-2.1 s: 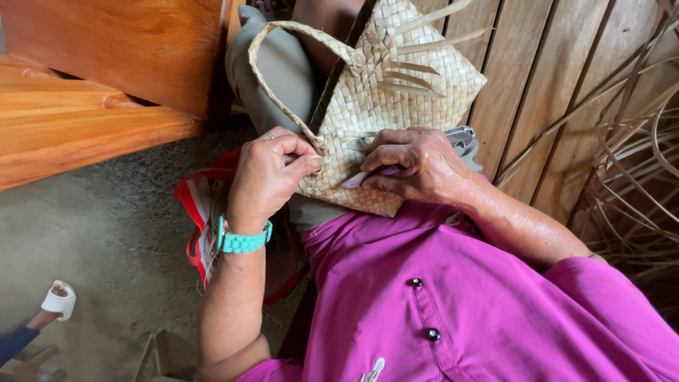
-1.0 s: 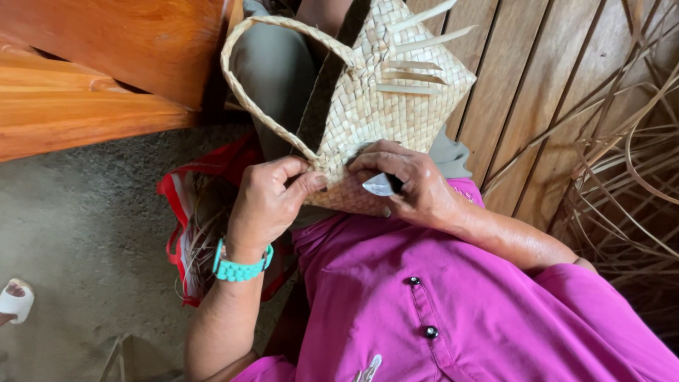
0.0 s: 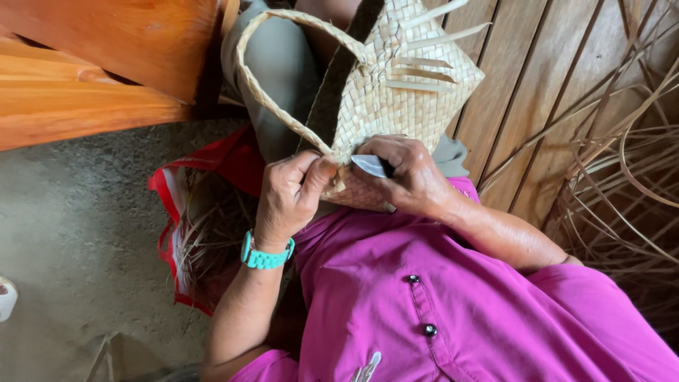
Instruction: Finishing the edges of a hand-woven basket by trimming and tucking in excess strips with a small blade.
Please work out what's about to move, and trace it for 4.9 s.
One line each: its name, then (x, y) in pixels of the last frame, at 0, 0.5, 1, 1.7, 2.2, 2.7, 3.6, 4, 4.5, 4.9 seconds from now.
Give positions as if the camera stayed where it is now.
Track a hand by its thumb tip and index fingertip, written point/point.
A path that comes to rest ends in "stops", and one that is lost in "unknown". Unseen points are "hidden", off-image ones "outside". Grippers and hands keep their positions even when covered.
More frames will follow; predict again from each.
woven straw basket: (387, 104) (387, 103) (390, 100) (385, 104) (382, 105) (380, 106) (373, 139) (335, 117) (329, 112) (330, 122)
small folding knife: (393, 170) (396, 167) (407, 163) (394, 166) (390, 168) (385, 175) (506, 43) (475, 63) (477, 52) (491, 50)
left hand: (335, 160)/(329, 181) (348, 183)/(326, 177) (334, 165)/(323, 175) (307, 146)/(315, 138) (292, 132)/(288, 116) (313, 142)/(308, 136) (300, 165)/(292, 141) (251, 91)/(249, 50) (242, 94)/(237, 81) (231, 109)/(227, 102)
right hand: (355, 173)/(356, 165) (366, 174)/(367, 162) (376, 166)/(377, 164) (371, 172)/(365, 164) (364, 173)/(360, 166) (360, 179)/(356, 170) (455, 58)/(459, 16) (431, 8)/(444, 35) (446, 0)/(448, 32) (465, 4)/(464, 36)

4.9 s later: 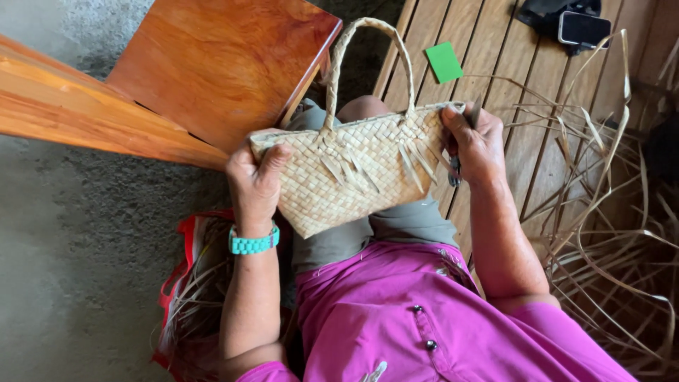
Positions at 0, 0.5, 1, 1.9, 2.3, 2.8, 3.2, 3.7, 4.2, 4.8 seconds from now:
woven straw basket: (352, 170) (351, 182) (358, 178) (366, 192) (380, 180) (394, 175) (403, 169) (400, 170) stops
small folding knife: (465, 138) (495, 158) (405, 196) (421, 138) (410, 211) (414, 221) (417, 212) (425, 202) (418, 197) (418, 198)
left hand: (290, 146)/(284, 144) (299, 144)/(291, 130) (310, 157)/(297, 138) (353, 188)/(311, 134) (341, 197)/(330, 172) (341, 197)/(348, 193) (355, 197)/(350, 194) (349, 205)/(344, 200) (347, 202)/(341, 190) (361, 191)/(336, 174)
right hand: (447, 109)/(447, 128) (458, 143)/(455, 148) (372, 195)/(375, 194) (377, 133)/(382, 138) (372, 208)/(373, 197) (370, 231)/(373, 219) (369, 237)/(382, 191) (378, 212)/(387, 199) (374, 210)/(379, 196) (372, 208)/(381, 198)

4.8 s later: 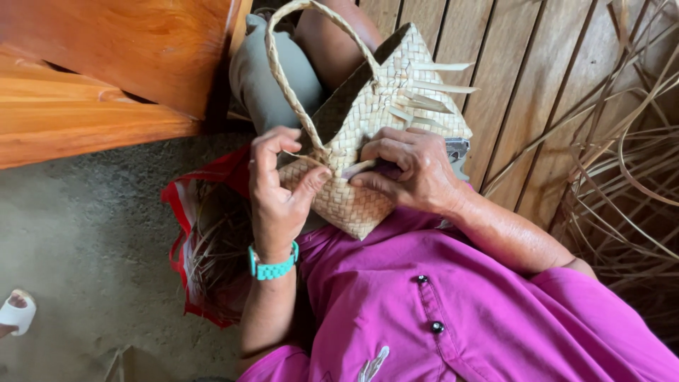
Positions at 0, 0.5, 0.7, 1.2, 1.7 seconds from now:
left hand: (331, 165)/(298, 147) (338, 180)/(338, 172) (345, 171)/(335, 174) (354, 174)/(335, 167) (334, 172)/(326, 171)
right hand: (351, 180)/(362, 165) (352, 171)/(365, 155) (350, 173)/(352, 136) (352, 169)/(341, 159) (350, 173)/(348, 156)

